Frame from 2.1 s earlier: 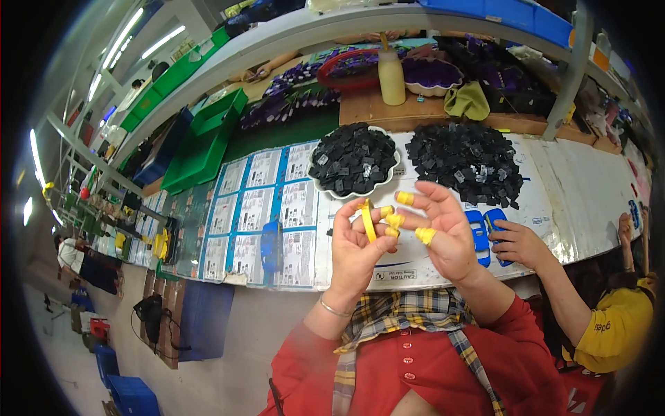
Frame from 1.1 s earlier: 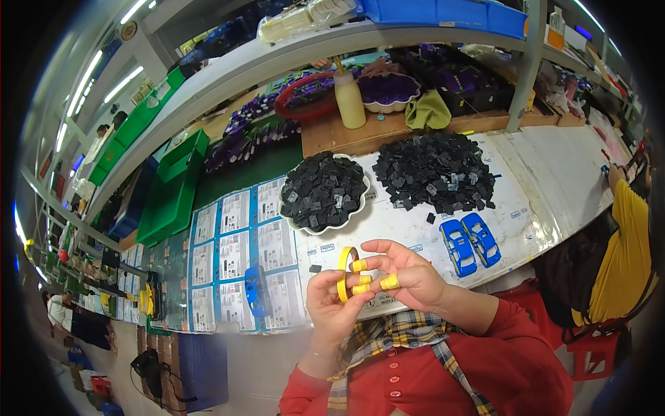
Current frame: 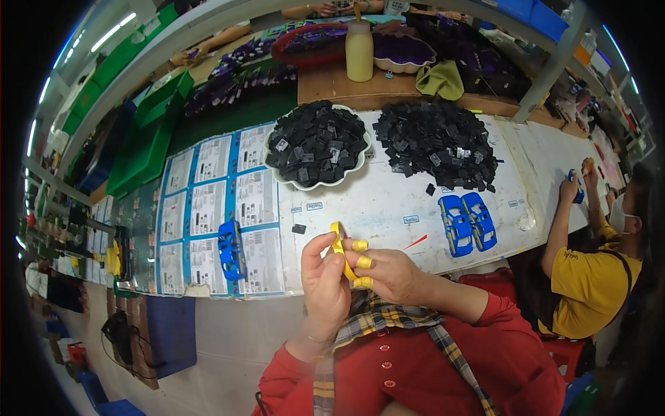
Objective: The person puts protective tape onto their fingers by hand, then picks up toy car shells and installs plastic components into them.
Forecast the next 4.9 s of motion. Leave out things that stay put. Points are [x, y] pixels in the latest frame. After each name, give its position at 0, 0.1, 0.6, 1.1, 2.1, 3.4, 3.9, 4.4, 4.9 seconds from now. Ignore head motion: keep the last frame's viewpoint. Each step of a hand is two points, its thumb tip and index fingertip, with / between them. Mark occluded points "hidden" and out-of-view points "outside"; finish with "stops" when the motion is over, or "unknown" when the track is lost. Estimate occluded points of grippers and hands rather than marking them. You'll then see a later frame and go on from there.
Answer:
yellow tape roll: [341, 251] [351, 255] [390, 235] [389, 94] [336, 83] stops
blue toy car shell: [455, 226] [455, 226] [455, 226] [455, 226] [455, 226] [385, 232] [381, 226] [381, 226] [376, 230]
blue toy car shell: [480, 220] [480, 220] [480, 220] [480, 220] [480, 220] [413, 230] [408, 224] stops
small black plastic piece: [298, 229] [298, 229] [298, 229] [298, 229] [298, 229] [300, 229] [363, 233] hidden hidden
left hand: [337, 254]/[329, 228] [339, 250]/[327, 218] [343, 241]/[340, 226] [351, 244]/[350, 242] [339, 246]/[341, 242] [302, 233]/[292, 230] [359, 238]/[354, 239] [377, 233]/[378, 234] [386, 242]/[370, 213]
right hand: [361, 277]/[346, 261] [372, 280]/[352, 269] [423, 248]/[418, 244] [405, 109]/[398, 104] [488, 181]/[484, 169] [432, 242]/[430, 229] [395, 240]/[385, 224] [392, 237]/[383, 217] [445, 217]/[439, 203]

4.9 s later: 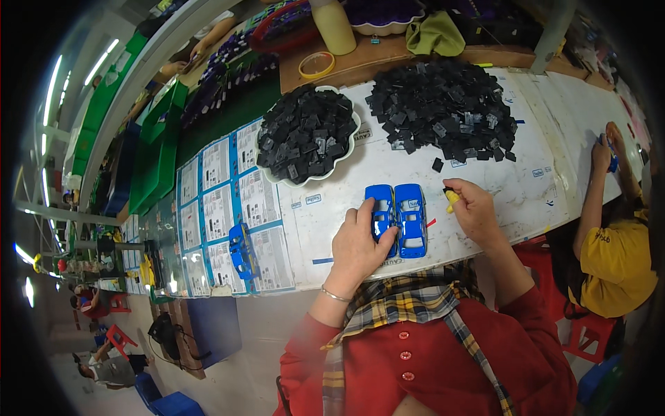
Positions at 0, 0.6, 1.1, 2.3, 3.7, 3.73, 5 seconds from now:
blue toy car shell: [380, 218] [353, 219] [352, 278] [361, 296] [379, 264] [380, 260] [372, 266]
small black plastic piece: hidden [432, 202] [384, 253] hidden hidden hidden hidden
left hand: [392, 231]/[371, 201] [331, 222]/[343, 202] [364, 287]/[351, 248] [372, 302]/[358, 280] [389, 297]/[367, 242] [390, 297]/[368, 240] [378, 300]/[355, 246]
right hand: [457, 196]/[448, 181] [444, 206]/[428, 188] [398, 250]/[390, 240] [387, 290]/[373, 294] [390, 292]/[378, 282] [391, 290]/[378, 279] [388, 288]/[371, 280]

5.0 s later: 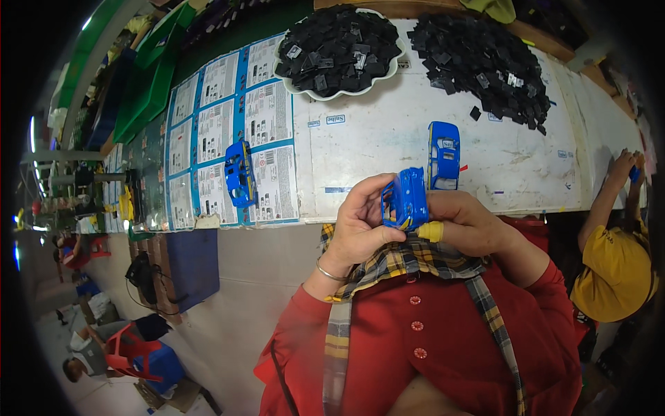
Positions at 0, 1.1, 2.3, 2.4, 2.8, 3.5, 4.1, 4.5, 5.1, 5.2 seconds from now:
blue toy car shell: [405, 201] [394, 228] [392, 233] [390, 234] [394, 231] [391, 234] [397, 230] [427, 229] [416, 198] [408, 197]
left hand: [405, 243]/[390, 174] [401, 241]/[389, 209] [397, 246]/[385, 211] [398, 246]/[386, 211] [397, 246]/[385, 212] [399, 249]/[385, 214] [412, 238]/[397, 196] [427, 243]/[418, 197] [418, 245]/[396, 178] [419, 241]/[394, 175]
right hand: [424, 228]/[404, 217] [425, 224]/[410, 216] [418, 245]/[413, 240] [418, 244]/[413, 239] [418, 239]/[412, 232] [420, 244]/[411, 243] [422, 250]/[411, 242] [439, 249]/[427, 237] [422, 232]/[415, 217] [420, 226]/[411, 214]

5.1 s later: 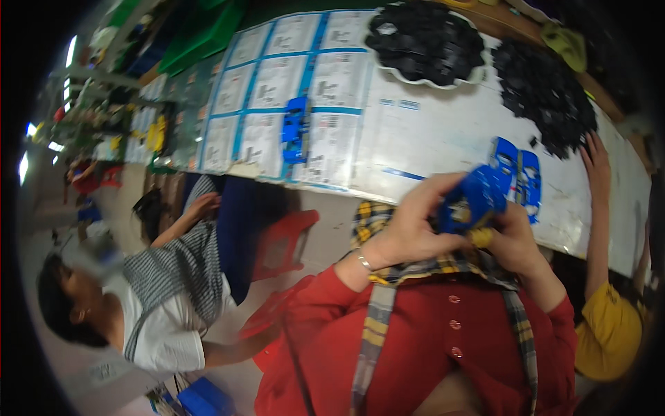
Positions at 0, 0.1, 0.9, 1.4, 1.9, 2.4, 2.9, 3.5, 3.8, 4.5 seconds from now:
blue toy car shell: [473, 201] [467, 197] [462, 186] [447, 184] [446, 184] [444, 189] [444, 187] [442, 218] [442, 227] [443, 217]
small black plastic piece: [533, 141] [533, 141] [533, 141] [515, 152] [492, 165] hidden hidden hidden hidden hidden
left hand: [462, 245]/[463, 177] [466, 242]/[462, 172] [470, 218]/[459, 161] [438, 183]/[447, 162] [433, 173]/[451, 161] [430, 173]/[442, 175] [431, 171]/[444, 173] [442, 249]/[431, 177] [442, 266]/[427, 184] [444, 239]/[442, 173]
right hand: [470, 234]/[465, 219] [470, 228]/[463, 214] [469, 205]/[465, 196] [531, 139]/[531, 134] [498, 167]/[496, 155] [456, 183]/[448, 173] [451, 179]/[450, 174] [456, 207]/[461, 180] [452, 219]/[458, 206] [457, 206]/[456, 204]

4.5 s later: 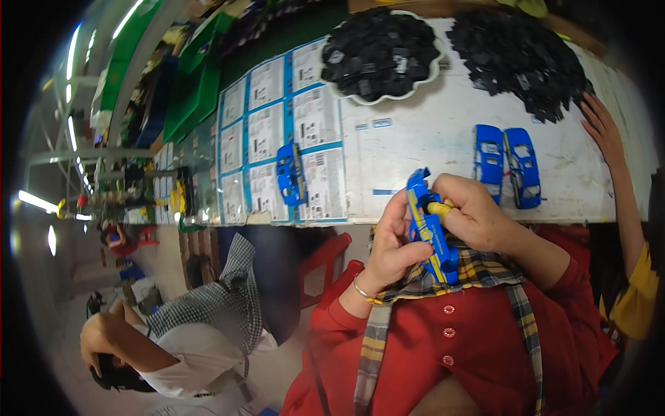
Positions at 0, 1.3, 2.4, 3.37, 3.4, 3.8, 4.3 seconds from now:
blue toy car shell: [429, 227] [280, 180] [320, 187] [383, 161] [387, 160] [408, 154] [397, 160]
left hand: [432, 249]/[421, 183] [275, 180]/[270, 170] [300, 193]/[312, 168] [376, 178]/[375, 148] [382, 178]/[380, 147] [402, 173]/[389, 141] [404, 178]/[381, 140]
right hand: [441, 212]/[441, 210] [378, 192]/[376, 188] [349, 197]/[334, 188] [406, 183]/[409, 172] [410, 182]/[414, 170] [443, 173]/[437, 160] [469, 166]/[465, 154]

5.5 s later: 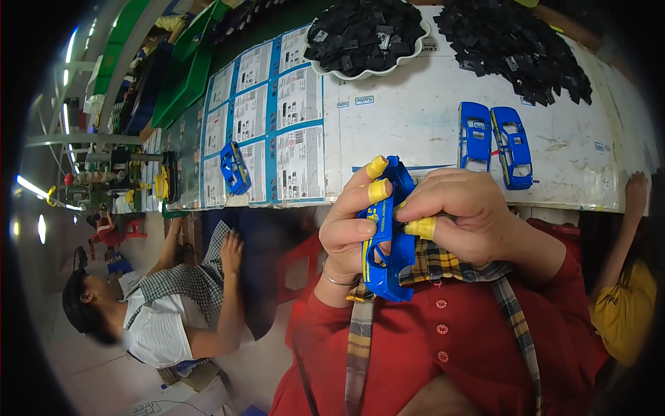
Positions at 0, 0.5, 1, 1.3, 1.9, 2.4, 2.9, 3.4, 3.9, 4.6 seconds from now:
blue toy car shell: [389, 231] [379, 230] [375, 227] [377, 225] [378, 227] [380, 227] [381, 227] [376, 228] [379, 226] [435, 165]
left hand: [396, 248]/[376, 227] [385, 247]/[365, 219] [380, 239]/[358, 202] [381, 237]/[361, 202] [388, 241]/[365, 212] [388, 244]/[368, 211] [383, 241]/[365, 202] [388, 236]/[366, 194] [385, 215]/[367, 174] [445, 200]/[413, 141]
right hand: [425, 219]/[408, 218] [417, 233]/[398, 235] [415, 242]/[401, 235] [417, 233]/[397, 232] [418, 245]/[406, 242] [421, 223]/[406, 220] [420, 241]/[406, 235] [413, 241]/[400, 242] [414, 247]/[396, 242] [447, 181]/[438, 164]

